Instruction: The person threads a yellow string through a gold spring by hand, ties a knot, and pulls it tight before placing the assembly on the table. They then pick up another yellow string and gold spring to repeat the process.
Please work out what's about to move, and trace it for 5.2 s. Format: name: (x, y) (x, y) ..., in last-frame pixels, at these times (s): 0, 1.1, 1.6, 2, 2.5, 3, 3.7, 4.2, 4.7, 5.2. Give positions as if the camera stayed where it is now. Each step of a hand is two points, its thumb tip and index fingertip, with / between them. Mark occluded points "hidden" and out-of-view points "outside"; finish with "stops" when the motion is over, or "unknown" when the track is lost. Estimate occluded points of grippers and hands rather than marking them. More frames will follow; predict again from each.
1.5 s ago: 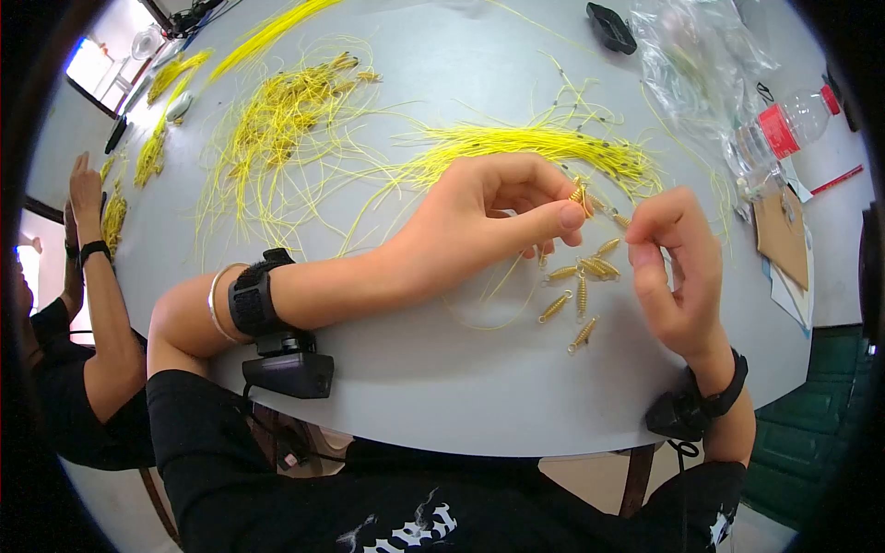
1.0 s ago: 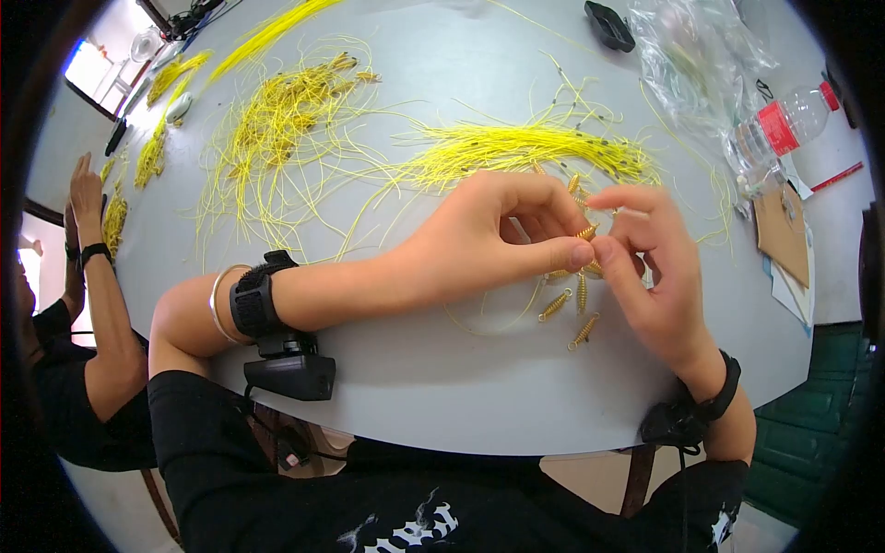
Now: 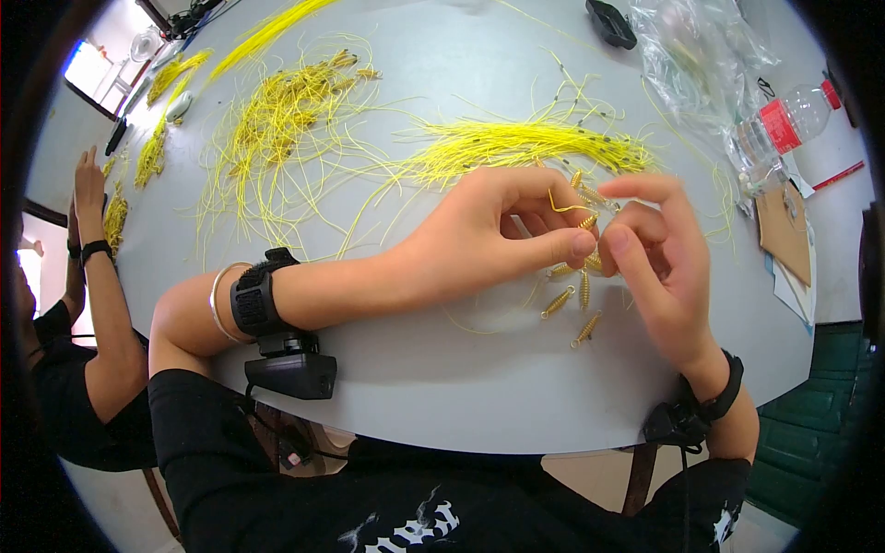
gold spring: (588, 224) hidden hidden hidden hidden hidden hidden (551, 212) (566, 225) (580, 238)
yellow string: (531, 296) (537, 278) (538, 296) (529, 312) (531, 312) (534, 314) (533, 314) (527, 315) (529, 322) (512, 326)
left hand: (585, 250)/(573, 237) (579, 233)/(574, 206) (578, 249)/(564, 223) (579, 234)/(572, 198) (573, 248)/(575, 212) (573, 239)/(580, 193) (573, 254)/(586, 206) (577, 244)/(583, 194) (575, 260)/(575, 243) (568, 208)/(576, 217)
right hand: (613, 228)/(609, 202) (597, 239)/(596, 223) (589, 252)/(598, 247) (598, 251)/(608, 245) (593, 254)/(601, 252) (597, 249)/(601, 248) (601, 241)/(607, 239) (599, 236)/(602, 233) (615, 230)/(622, 229) (608, 227)/(609, 217)

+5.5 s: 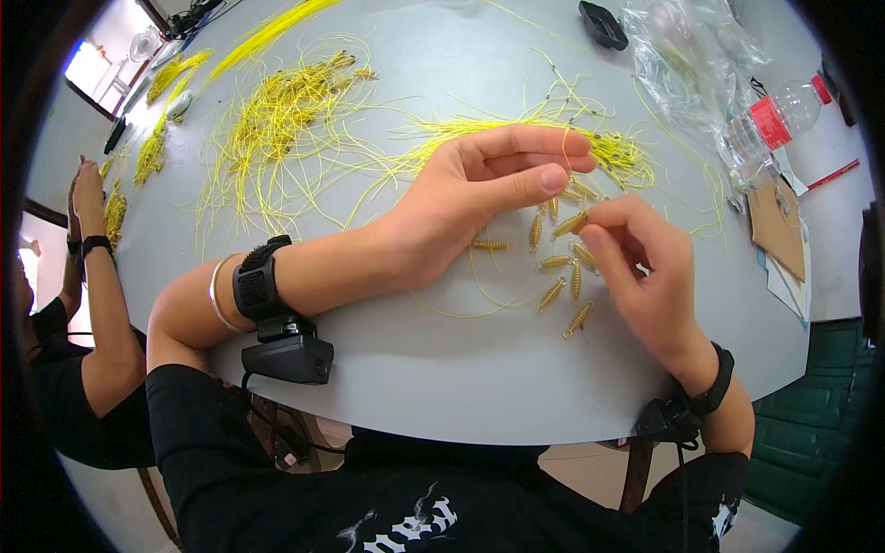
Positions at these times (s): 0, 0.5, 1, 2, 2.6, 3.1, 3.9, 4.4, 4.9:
gold spring: (570, 224) hidden hidden hidden (548, 233) (542, 240) (553, 256) (560, 267) (554, 258)
yellow string: (506, 304) (510, 304) (520, 318) (534, 305) (630, 180) (667, 182) (555, 266) (544, 291) (557, 293)
left hand: (559, 178)/(576, 156) (575, 250)/(589, 211) (565, 247)/(568, 246) (567, 249)/(556, 252) (562, 199)/(566, 188) (571, 220)/(583, 208) (562, 245)/(560, 244) (566, 245)/(559, 243) (558, 237)/(557, 232)
right hand: (586, 232)/(593, 231) (613, 224)/(622, 224) (630, 219)/(627, 217) (630, 197)/(611, 202) (712, 171)/(689, 163) (734, 190)/(706, 182) (586, 230)/(573, 208) (597, 227)/(599, 224) (603, 210)/(604, 192)

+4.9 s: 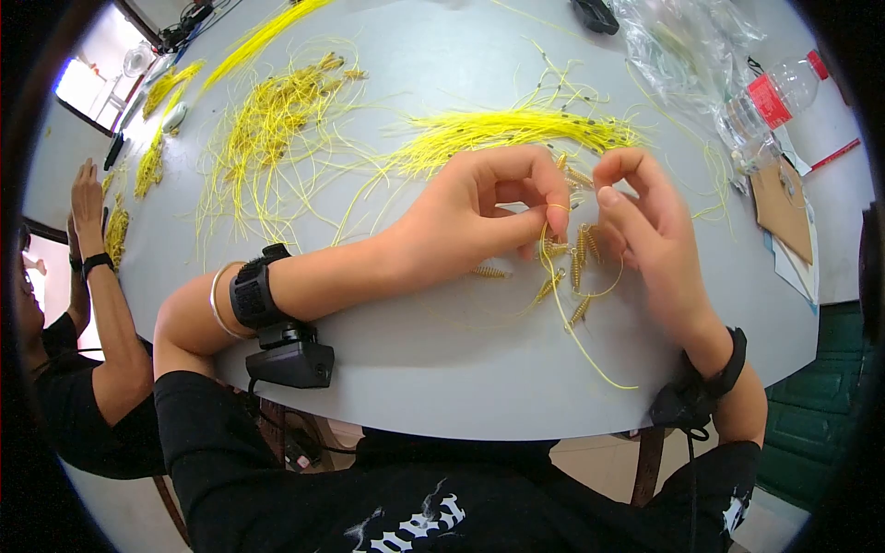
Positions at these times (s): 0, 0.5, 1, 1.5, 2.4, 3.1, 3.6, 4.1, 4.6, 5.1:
gold spring: (550, 247) hidden hidden hidden hidden hidden (552, 186) (554, 213) (601, 210) hidden
yellow string: (556, 283) (580, 234) (616, 198) (556, 262) (584, 217) (609, 185) (626, 162) (629, 219) (646, 253) hidden
left hand: (554, 226)/(553, 221) (558, 229)/(561, 227) (566, 234)/(565, 223) (564, 234)/(562, 216) (554, 217)/(545, 218) (581, 234)/(547, 234) (559, 192)/(565, 178) (565, 229)/(567, 206) (587, 225)/(591, 208) outside
right hand: (600, 196)/(601, 178) (612, 265)/(599, 252) (660, 130)/(677, 174) (588, 228)/(562, 177) (598, 216)/(601, 235) (612, 234)/(622, 231) (637, 165)/(635, 136) (590, 224)/(598, 211) (610, 237)/(611, 217) (575, 286)/(552, 271)

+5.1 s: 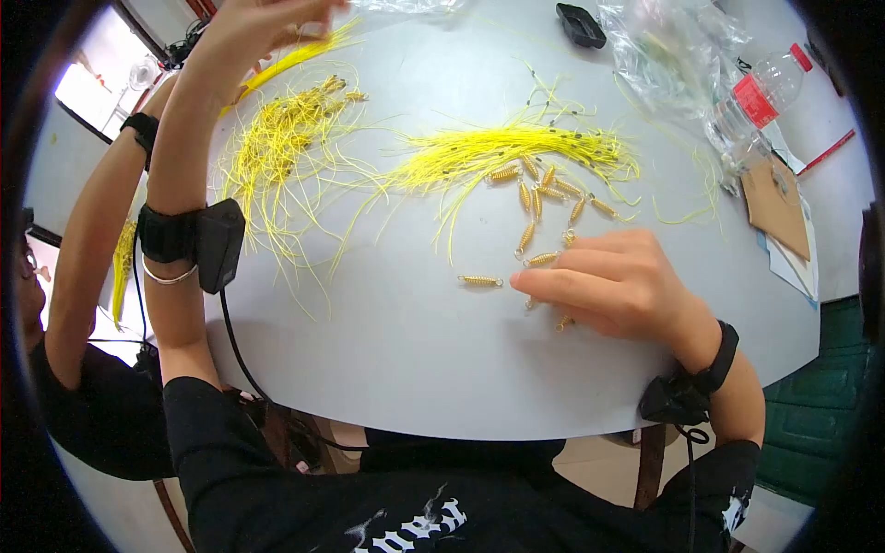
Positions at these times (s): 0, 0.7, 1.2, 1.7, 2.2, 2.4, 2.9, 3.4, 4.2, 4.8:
gold spring: (480, 281) (480, 281) (489, 297) hidden hidden hidden (579, 192) (576, 185) (570, 174) (576, 177)
yellow string: hidden hidden hidden hidden hidden (617, 164) (596, 177) (585, 192) (594, 179) (598, 185)
left hand: (324, 25)/(331, 17) (467, 251)/(462, 234) (481, 294)/(482, 272) (561, 183)/(562, 175) (588, 173)/(582, 165) (593, 166)/(587, 154) (573, 198)/(566, 187) (587, 217)/(576, 193) (563, 184)/(555, 184) (572, 187)/(570, 189)
right hand: (561, 289)/(537, 275) (535, 443)/(547, 447) (575, 499)/(579, 501) (619, 195)/(622, 187) (623, 188)/(629, 180) (633, 166)/(633, 160) (594, 184)/(580, 181) (596, 200)/(589, 184) (620, 190)/(615, 193) (616, 208)/(611, 203)

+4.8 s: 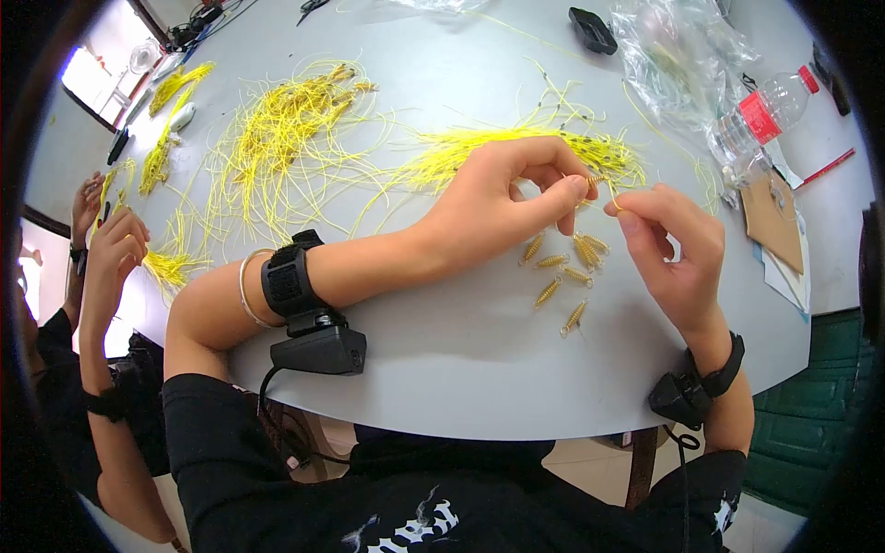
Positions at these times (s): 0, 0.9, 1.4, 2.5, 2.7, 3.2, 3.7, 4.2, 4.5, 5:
gold spring: (589, 181) (598, 233) (601, 262) (608, 240) (605, 245) (597, 256) hidden hidden hidden (556, 251)
yellow string: (611, 191) (601, 203) (621, 220) (614, 225) (596, 199) (614, 202) (613, 211) (594, 234) (592, 234) (633, 250)
left hand: (587, 191)/(583, 193) (600, 214)/(588, 191) (594, 213)/(583, 204) (603, 227)/(603, 217) (563, 149)/(574, 148) (598, 247)/(615, 208) (599, 233)/(602, 223) (593, 246)/(586, 239) (595, 237)/(589, 234) (587, 227)/(573, 224)
right hand: (628, 214)/(623, 209) (612, 219)/(612, 211) (614, 221)/(607, 224) (620, 205)/(619, 211) (614, 215)/(617, 218) (648, 205)/(653, 206) (652, 200)/(646, 193) (610, 229)/(606, 220) (613, 222)/(606, 218) (697, 250)/(665, 272)

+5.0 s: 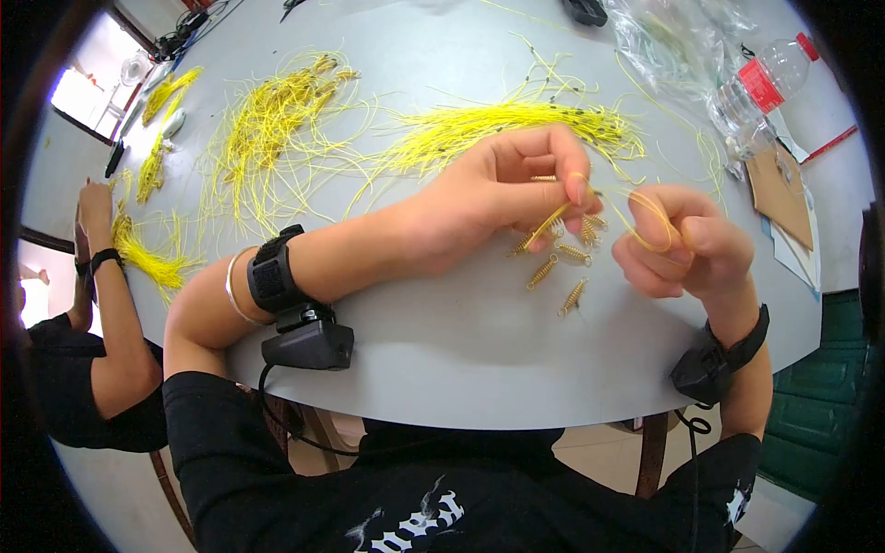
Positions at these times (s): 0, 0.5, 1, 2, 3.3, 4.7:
yellow string: (629, 221) (627, 185) (592, 187) (620, 207) (587, 220) (620, 217)
left hand: (577, 199)/(561, 196) (577, 194)/(559, 188) (579, 197)/(566, 192) (591, 217)/(585, 210) (566, 217)/(573, 213) (577, 214)/(571, 207)
right hand: (700, 218)/(667, 246) (689, 153)/(651, 154) (619, 174)/(604, 181) (647, 181)/(628, 191) (600, 197)/(597, 197) (627, 179)/(614, 164)

